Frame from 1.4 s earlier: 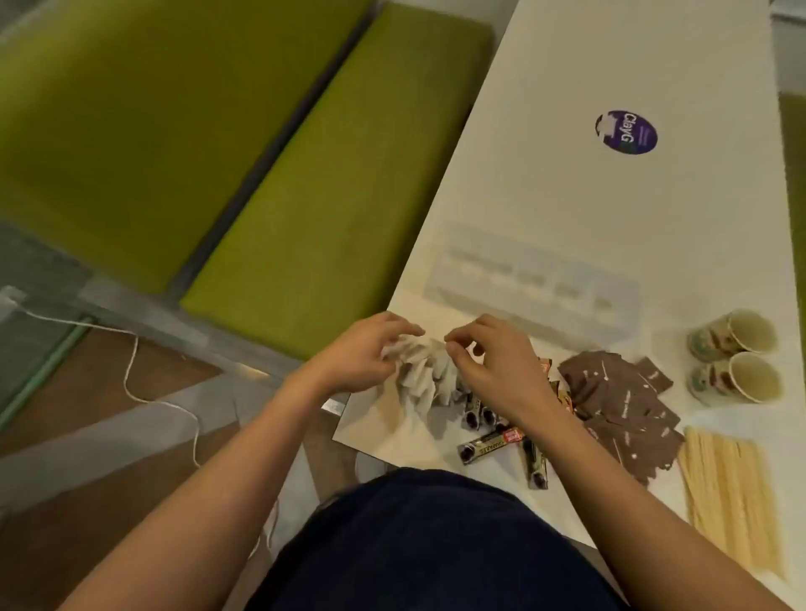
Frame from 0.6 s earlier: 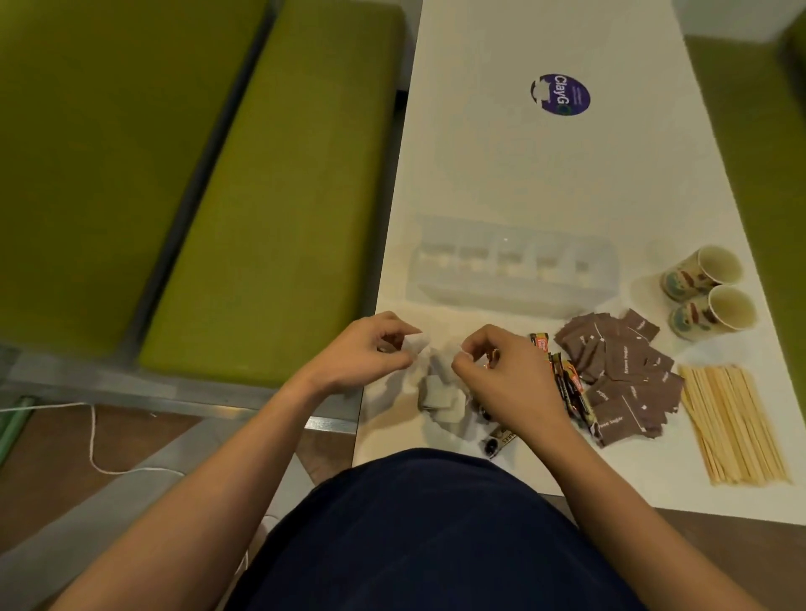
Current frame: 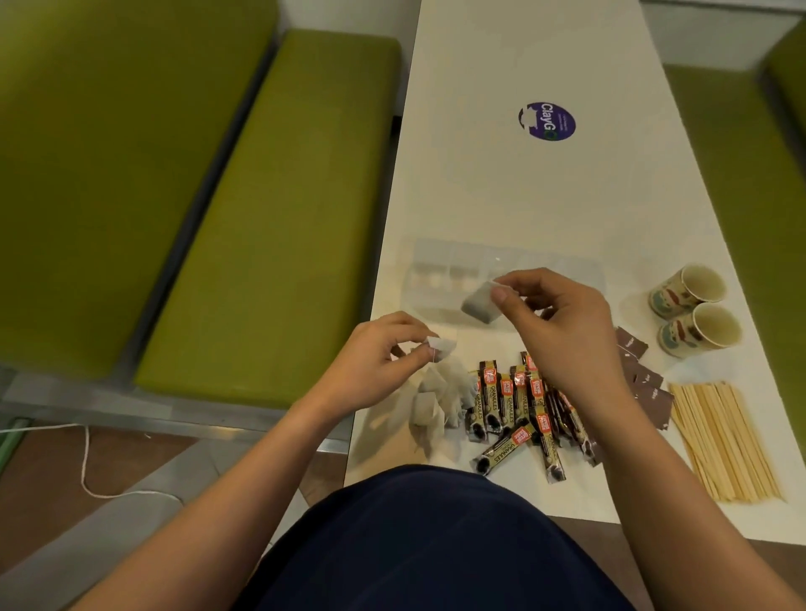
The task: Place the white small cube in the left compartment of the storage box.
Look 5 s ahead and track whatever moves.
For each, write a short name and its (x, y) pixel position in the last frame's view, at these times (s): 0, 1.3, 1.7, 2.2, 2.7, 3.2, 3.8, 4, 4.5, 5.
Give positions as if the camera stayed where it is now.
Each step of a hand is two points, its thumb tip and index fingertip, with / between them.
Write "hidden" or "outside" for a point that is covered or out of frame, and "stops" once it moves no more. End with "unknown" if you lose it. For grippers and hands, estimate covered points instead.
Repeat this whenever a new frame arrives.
white tea bag: (482, 302) (432, 264) (433, 262) (433, 262) (433, 262) hidden hidden hidden hidden hidden
white tea bag: (440, 348) (428, 355) (434, 346) (461, 299) (445, 218) (432, 266) stops
white tea bag: hidden hidden hidden hidden hidden hidden hidden hidden (457, 424) (510, 355)
white tea bag: hidden hidden hidden hidden hidden hidden hidden hidden (429, 416) (467, 335)
left hand: (430, 346)/(441, 344) (416, 350)/(421, 343) (427, 343)/(430, 337) (406, 371)/(434, 347) (413, 288)/(412, 268) (420, 285)/(419, 285) (405, 362)/(424, 345) (424, 418)/(437, 385) (429, 420)/(429, 411) (460, 326)/(465, 316)
right hand: (501, 289)/(495, 283) (438, 240)/(443, 239) (428, 330)/(426, 321) (473, 294)/(469, 290) (461, 216)/(456, 210) (435, 251)/(436, 254) (453, 286)/(455, 289) (449, 384)/(464, 392) (457, 420)/(462, 427) (529, 348)/(522, 340)

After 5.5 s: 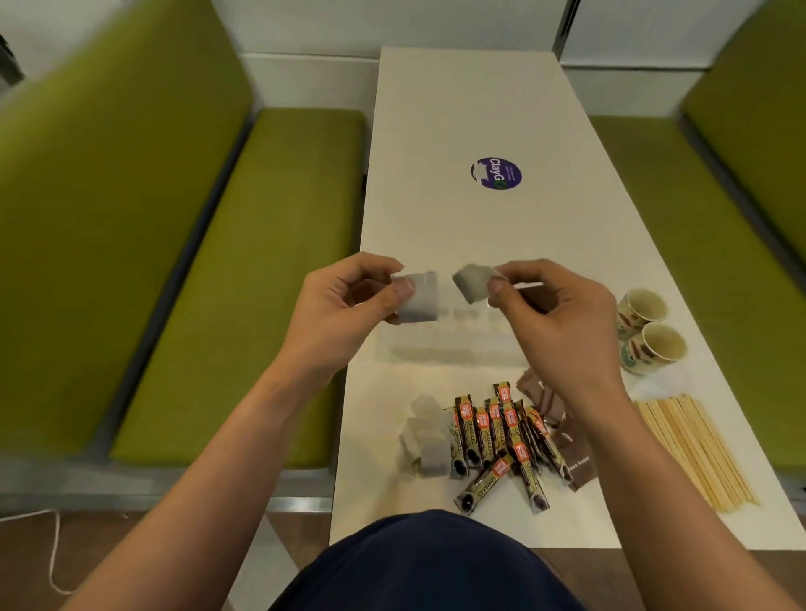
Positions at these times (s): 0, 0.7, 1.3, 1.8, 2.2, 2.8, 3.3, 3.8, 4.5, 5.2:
white tea bag: (475, 282) (400, 301) hidden hidden hidden hidden hidden hidden hidden hidden
white tea bag: (417, 296) (366, 309) (401, 303) (400, 311) (401, 311) (401, 311) (401, 311) (401, 311) (401, 311) hidden
white tea bag: hidden hidden hidden hidden hidden (407, 450) (402, 427) (408, 396) (443, 395) (449, 289)
white tea bag: hidden (435, 454) (435, 454) (435, 454) (435, 454) (435, 467) (465, 443) (484, 388) (473, 404) (459, 410)
left hand: (407, 286)/(403, 275) (353, 299)/(351, 290) (401, 290)/(398, 287) (404, 298)/(399, 288) (391, 309)/(395, 296) (408, 451)/(413, 445) (399, 425)/(398, 421) (402, 387)/(414, 377) (436, 383)/(438, 375) (440, 273)/(441, 269)
right hand: (498, 283)/(494, 271) (411, 297)/(408, 296) (426, 286)/(426, 287) (441, 318)/(442, 321) (450, 330)/(451, 332) (450, 461)/(451, 454) (479, 437)/(482, 437) (499, 379)/(494, 363) (480, 397)/(470, 388) (456, 343)/(454, 332)

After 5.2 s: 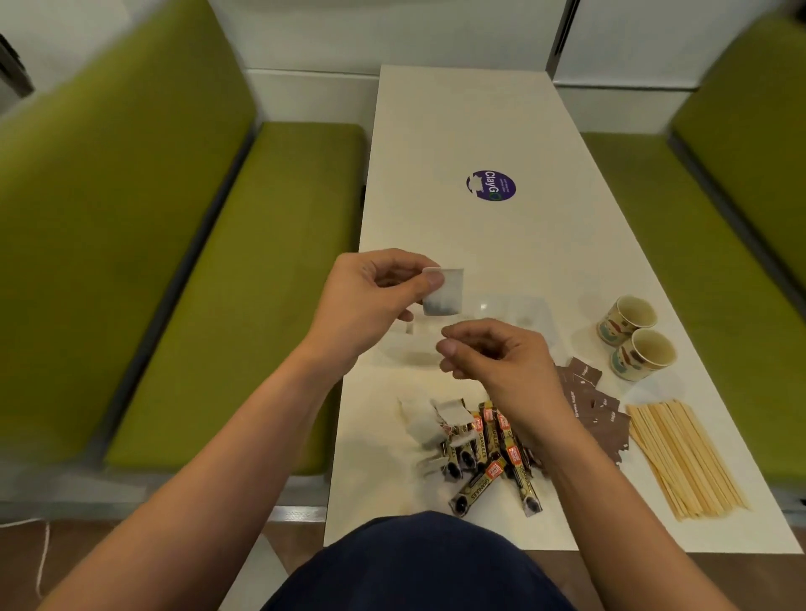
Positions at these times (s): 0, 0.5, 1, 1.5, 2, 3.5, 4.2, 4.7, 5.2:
white tea bag: (442, 291) (428, 328) (403, 288) (400, 321) (396, 313) (396, 313) (396, 313) hidden hidden
white tea bag: (453, 413) (453, 413) (453, 413) (453, 413) (453, 413) (450, 406) (439, 402) (413, 290) (411, 289)
left hand: (433, 276)/(434, 272) (431, 313)/(431, 311) (382, 310)/(377, 304) (391, 330)/(391, 330) (402, 411)/(397, 393) (430, 392)/(442, 389) (435, 390)/(432, 377) (396, 321)/(387, 296) (416, 345)/(402, 342)
right hand: (448, 344)/(446, 334) (438, 308)/(441, 292) (408, 276)/(407, 273) (400, 311)/(402, 312) (450, 355)/(437, 346) (453, 408)/(460, 386) (446, 389)/(442, 382) (431, 280)/(423, 276) (427, 275)/(419, 271)

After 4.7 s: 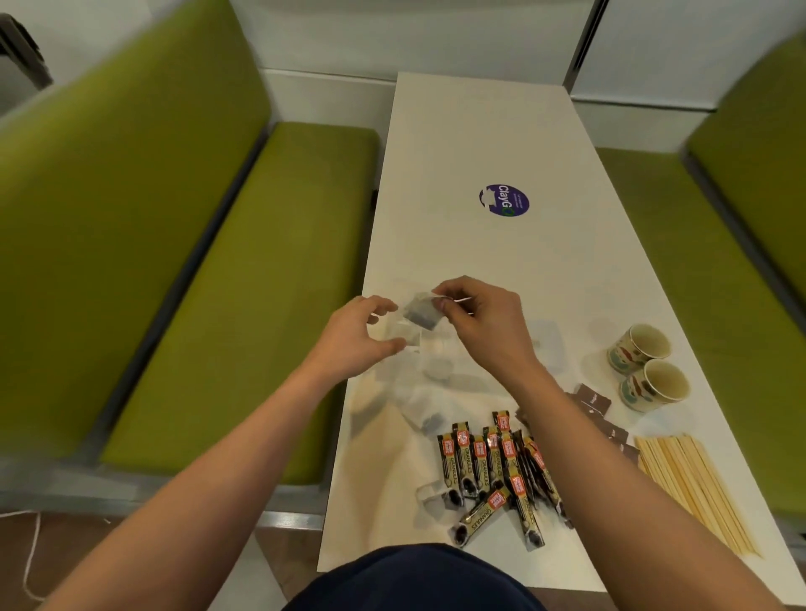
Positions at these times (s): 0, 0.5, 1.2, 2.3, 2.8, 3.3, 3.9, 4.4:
white tea bag: (423, 310) (421, 308) (448, 341) (438, 367) (420, 315) (406, 326) stops
left hand: (404, 340)/(395, 312) (423, 366)/(409, 361) (438, 372)/(423, 361) (433, 358)/(425, 337) (415, 308)/(416, 302) (403, 328)/(400, 308) (404, 327)/(409, 342) (387, 339)/(391, 332)
right hand: (443, 300)/(434, 296) (439, 295)/(430, 290) (469, 329)/(461, 323) (452, 350)/(445, 342) (435, 303)/(425, 292) (421, 315)/(410, 310) (407, 323)/(409, 312) (429, 325)/(424, 324)

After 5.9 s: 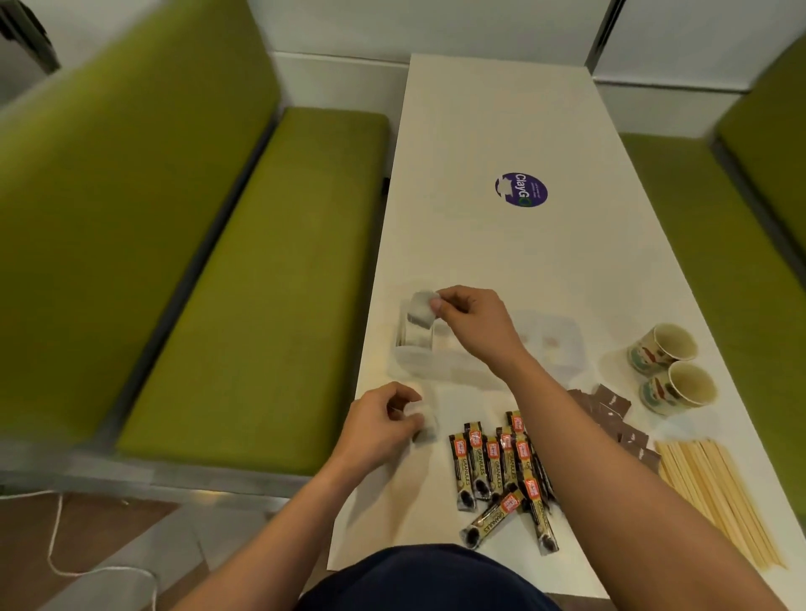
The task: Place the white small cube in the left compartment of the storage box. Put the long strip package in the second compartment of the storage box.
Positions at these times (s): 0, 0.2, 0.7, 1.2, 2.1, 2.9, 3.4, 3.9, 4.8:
white tea bag: (423, 309) (419, 327) (420, 327) hidden hidden hidden hidden hidden hidden
white tea bag: (423, 425) (424, 424) (411, 372) (418, 329) (421, 326) (430, 331) stops
black coffee stick packet: (462, 470) (462, 470) (462, 470) (462, 470) (462, 470) (459, 468) (446, 392) (453, 309) (445, 320)
black coffee stick packet: (477, 460) (477, 460) (477, 460) (477, 460) (477, 460) (477, 463) (505, 394) (527, 318) (460, 321)
left hand: (419, 419)/(420, 403) (417, 409)/(421, 403) (404, 362)/(410, 356) (419, 310)/(425, 311) (421, 325)/(422, 324) (474, 469)/(457, 428) (448, 400)/(441, 388) (459, 295)/(458, 293) (447, 298)/(445, 297)
right hand: (437, 300)/(431, 306) (432, 315)/(434, 327) (445, 314)/(439, 311) (458, 353)/(457, 350) (458, 353)/(456, 352) (470, 421)/(486, 424) (517, 373)/(516, 381) (536, 318)/(539, 311) (461, 299)/(460, 295)

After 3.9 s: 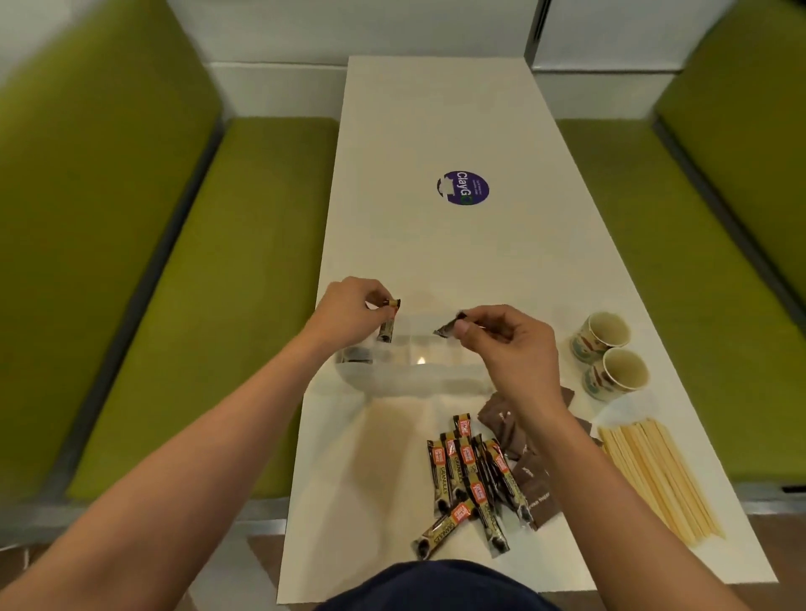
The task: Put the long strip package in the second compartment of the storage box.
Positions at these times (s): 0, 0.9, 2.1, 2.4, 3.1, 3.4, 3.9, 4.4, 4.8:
black coffee stick packet: (450, 326) (400, 330) (404, 331) (404, 331) hidden hidden hidden hidden hidden
black coffee stick packet: (438, 475) (438, 475) (429, 464) (416, 388) (384, 335) stops
black coffee stick packet: (463, 432) (463, 432) (467, 444) (471, 403) (409, 326) (400, 333) stops
black coffee stick packet: (445, 528) (445, 528) (445, 528) (445, 528) (445, 528) (445, 528) (445, 528) (439, 527) (420, 485)
black coffee stick packet: hidden hidden hidden (462, 442) (462, 442) (462, 442) (462, 442) (461, 425) (457, 418)
black coffee stick packet: (453, 466) (453, 466) (453, 466) (453, 466) (453, 466) (453, 466) (453, 466) (453, 466) (440, 451)
left hand: (393, 305)/(393, 303) (383, 309)/(384, 307) (437, 466)/(423, 433) (412, 391)/(407, 382) (380, 317)/(383, 315) (384, 321)/(377, 313) (389, 350)/(391, 345) (464, 513)/(437, 499) (423, 498)/(413, 478)
right hand: (461, 325)/(464, 317) (399, 308)/(400, 303) (462, 438)/(466, 431) (483, 383)/(489, 381) (415, 302)/(413, 302) (398, 316)/(407, 310) (425, 334)/(433, 325) (441, 444)/(447, 440) (429, 441)/(438, 443)

